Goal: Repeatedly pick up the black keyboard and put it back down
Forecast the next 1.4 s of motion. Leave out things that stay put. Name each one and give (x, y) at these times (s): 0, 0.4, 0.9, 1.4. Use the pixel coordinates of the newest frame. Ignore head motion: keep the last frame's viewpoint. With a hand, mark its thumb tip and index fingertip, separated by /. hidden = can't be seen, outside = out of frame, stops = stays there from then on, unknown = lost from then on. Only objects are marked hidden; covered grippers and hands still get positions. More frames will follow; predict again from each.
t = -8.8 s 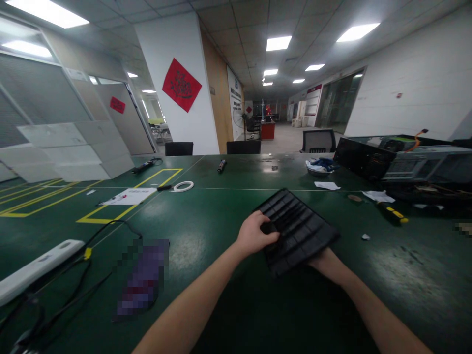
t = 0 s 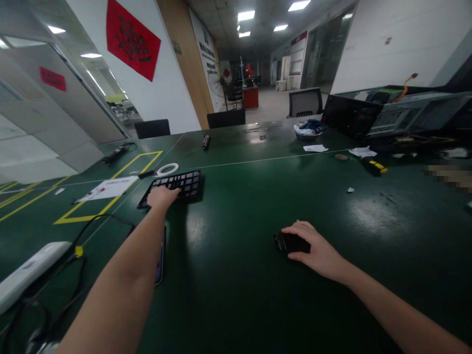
small black handheld device: (292, 243) (303, 233) (350, 213) (358, 218)
left hand: (179, 190)/(166, 193) (182, 202)/(187, 200) (188, 213)/(192, 210) (183, 217)/(191, 215)
right hand: (291, 255)/(283, 232) (301, 242)/(294, 221) (343, 220)/(346, 204) (370, 237)/(377, 214)

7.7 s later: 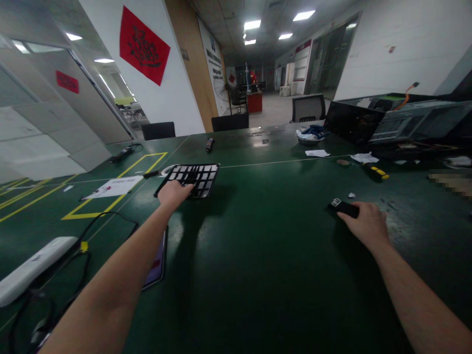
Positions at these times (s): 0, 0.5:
black keyboard-like grid tray: (189, 181) (177, 191)
left hand: (193, 185)/(183, 191) (183, 193)/(182, 194)
right hand: (340, 212)/(352, 205) (333, 209)/(349, 196)

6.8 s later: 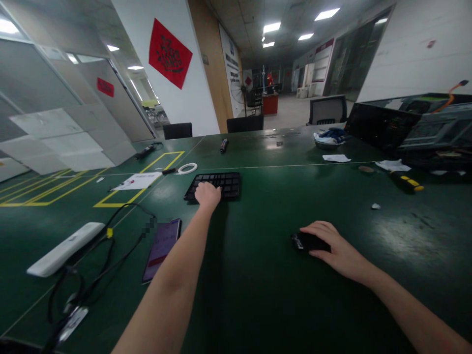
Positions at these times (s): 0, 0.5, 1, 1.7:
small black handheld device: (310, 243) (343, 220) stops
left hand: (219, 188)/(210, 189) (222, 220)/(225, 220) (220, 222)/(224, 222) (222, 226)/(219, 229)
right hand: (313, 251)/(301, 232) (341, 226)/(343, 210) (335, 225)/(342, 211) (334, 225)/(341, 212)

